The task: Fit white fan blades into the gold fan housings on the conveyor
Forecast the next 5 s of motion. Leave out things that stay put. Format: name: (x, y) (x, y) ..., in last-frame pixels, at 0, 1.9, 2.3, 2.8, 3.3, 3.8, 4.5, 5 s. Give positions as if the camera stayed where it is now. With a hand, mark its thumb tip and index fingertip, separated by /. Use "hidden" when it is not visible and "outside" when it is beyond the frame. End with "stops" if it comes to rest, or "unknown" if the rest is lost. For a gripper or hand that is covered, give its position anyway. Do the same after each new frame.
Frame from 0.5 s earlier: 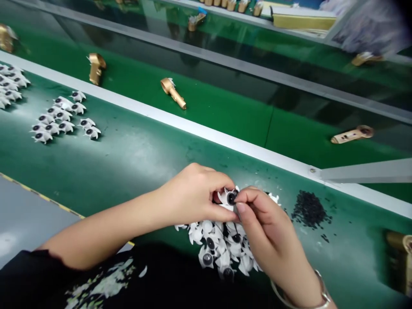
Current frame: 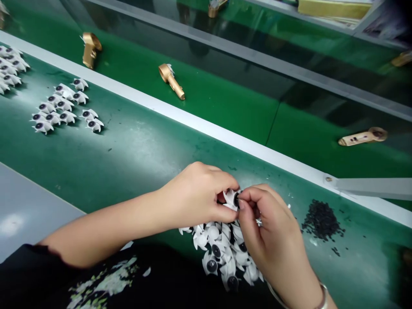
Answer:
gold fan housing: (364, 136) (315, 105) (258, 167) (260, 171) (255, 175) (247, 182) (278, 110) (278, 110)
white fan blade: (232, 199) (223, 170) (230, 159) (223, 161) (224, 166) (222, 168) hidden hidden
white fan blade: hidden hidden hidden hidden hidden (188, 211) (200, 204) (213, 176)
left hand: (226, 206)/(233, 198) (219, 173)/(233, 159) (233, 174)/(236, 146) (229, 175)/(229, 149) (232, 181)/(224, 157) (232, 179)/(225, 162) (204, 218)/(208, 203) (231, 192)/(222, 173)
right hand: (246, 203)/(240, 202) (312, 97)/(318, 93) (250, 180)/(247, 158) (245, 185)/(244, 156) (248, 190)/(247, 160) (244, 201)/(242, 165) (243, 173)/(238, 172) (236, 171)/(233, 175)

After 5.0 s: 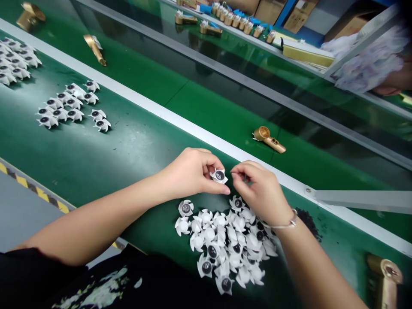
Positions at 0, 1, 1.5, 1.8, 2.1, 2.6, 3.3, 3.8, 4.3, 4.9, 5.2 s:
gold fan housing: hidden outside outside outside (351, 256) hidden hidden (262, 214) (302, 160) (217, 115) (217, 115)
white fan blade: (219, 176) (225, 185) (248, 174) (252, 181) (259, 196) (247, 186) (227, 188) (230, 188) hidden hidden hidden
white fan blade: hidden hidden hidden hidden hidden hidden hidden hidden (243, 205) (244, 180) (248, 186)
left hand: (232, 193)/(223, 176) (222, 195)/(223, 190) (247, 175)/(244, 164) unknown
right hand: (234, 176)/(232, 179) (257, 225)/(242, 193) (410, 200)/outside outside (300, 246)/(295, 250) (272, 227)/(270, 198) (264, 226)/(253, 201) (252, 242)/(245, 202) (287, 169)/(287, 156) (302, 248)/(294, 241) (299, 242)/(291, 240)

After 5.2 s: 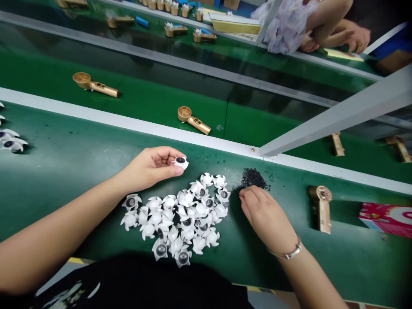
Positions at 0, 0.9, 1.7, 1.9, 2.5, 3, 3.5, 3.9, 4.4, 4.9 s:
gold fan housing: (337, 143) (337, 143) hidden hidden (177, 177) (160, 171) (209, 113) (193, 107) stops
white fan blade: (180, 163) (200, 196) (178, 170) (185, 176) (180, 171) (177, 168) hidden hidden hidden hidden
white fan blade: hidden hidden hidden hidden hidden hidden hidden (188, 179) (178, 165) (186, 168)
left hand: (183, 170)/(184, 160) (199, 203)/(203, 191) (183, 188)/(182, 166) (187, 193)/(188, 168) (189, 188)/(190, 168) (185, 178)/(188, 160) (197, 185)/(199, 172) (198, 186)/(195, 175) (186, 171)/(183, 161) (191, 176)/(192, 162)
right hand: (244, 198)/(240, 199) (210, 205)/(201, 201) unknown

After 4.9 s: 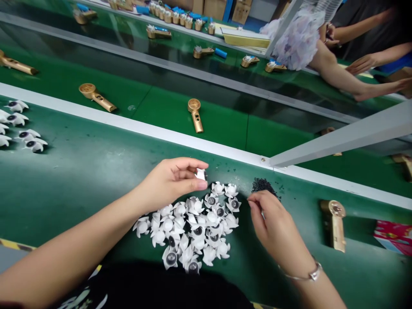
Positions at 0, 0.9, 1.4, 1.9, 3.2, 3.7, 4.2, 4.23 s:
gold fan housing: (330, 136) (330, 136) hidden hidden (217, 190) (209, 188) (231, 128) (231, 128)
white fan blade: (201, 175) (210, 186) (208, 183) (207, 192) (198, 183) (194, 180) (223, 122) (223, 122)
left hand: (207, 184)/(207, 170) (213, 197)/(217, 175) (213, 191)/(215, 170) (216, 215)/(209, 187) (209, 195)/(208, 177) (206, 189)/(201, 161) (206, 188)/(229, 197) (204, 188)/(228, 199)
right hand: (252, 203)/(248, 204) (265, 199)/(258, 190) unknown

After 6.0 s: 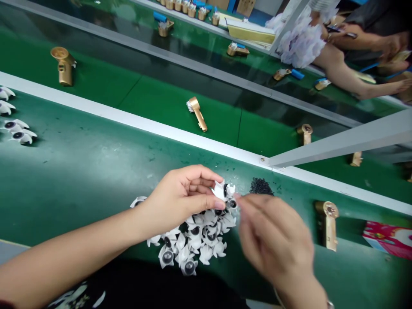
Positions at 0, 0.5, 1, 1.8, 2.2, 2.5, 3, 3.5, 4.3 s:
gold fan housing: (306, 134) (305, 137) (262, 208) (230, 188) (230, 190) (228, 189) (218, 195) (216, 170) (218, 118)
white fan blade: (220, 191) (218, 186) (221, 187) (208, 180) (212, 186) (211, 182) (204, 189) (204, 165) hidden
left hand: (225, 205)/(223, 185) (223, 196)/(219, 180) (219, 185)/(215, 187) (216, 196)/(213, 170) (215, 198)/(217, 169) (217, 196)/(210, 158) (214, 217)/(217, 169) (209, 180)/(204, 153) (197, 184)/(208, 172)
right hand: (255, 213)/(247, 198) (300, 130)/(299, 138) (240, 220)/(245, 200) (221, 206)/(227, 188) (226, 207)/(230, 189) (229, 209)/(229, 190) (226, 216)/(220, 199) (223, 179)/(217, 170) (253, 201)/(247, 198)

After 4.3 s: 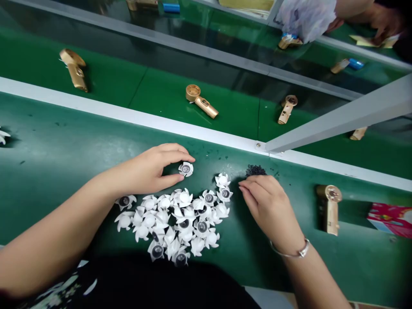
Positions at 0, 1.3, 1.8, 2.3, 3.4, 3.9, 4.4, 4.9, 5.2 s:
gold fan housing: (287, 109) (287, 109) (287, 109) hidden (200, 158) (207, 161) (182, 168) (196, 100) (196, 100)
white fan blade: (186, 169) (178, 179) (173, 162) (173, 153) (163, 158) (163, 159) (162, 158) hidden hidden
white fan blade: (126, 202) (126, 202) (126, 202) (126, 202) (126, 202) (126, 202) (126, 202) (131, 188) (143, 174)
left hand: (182, 176)/(195, 162) (177, 186)/(179, 182) (177, 174)/(176, 161) (175, 168)/(184, 139) (170, 168)/(169, 168) (161, 179)/(178, 152) (162, 168)/(172, 147) (133, 196)/(140, 181) (146, 183)/(150, 163)
right hand: (245, 190)/(240, 187) (189, 180)/(183, 182) (217, 132)/(212, 113) unknown

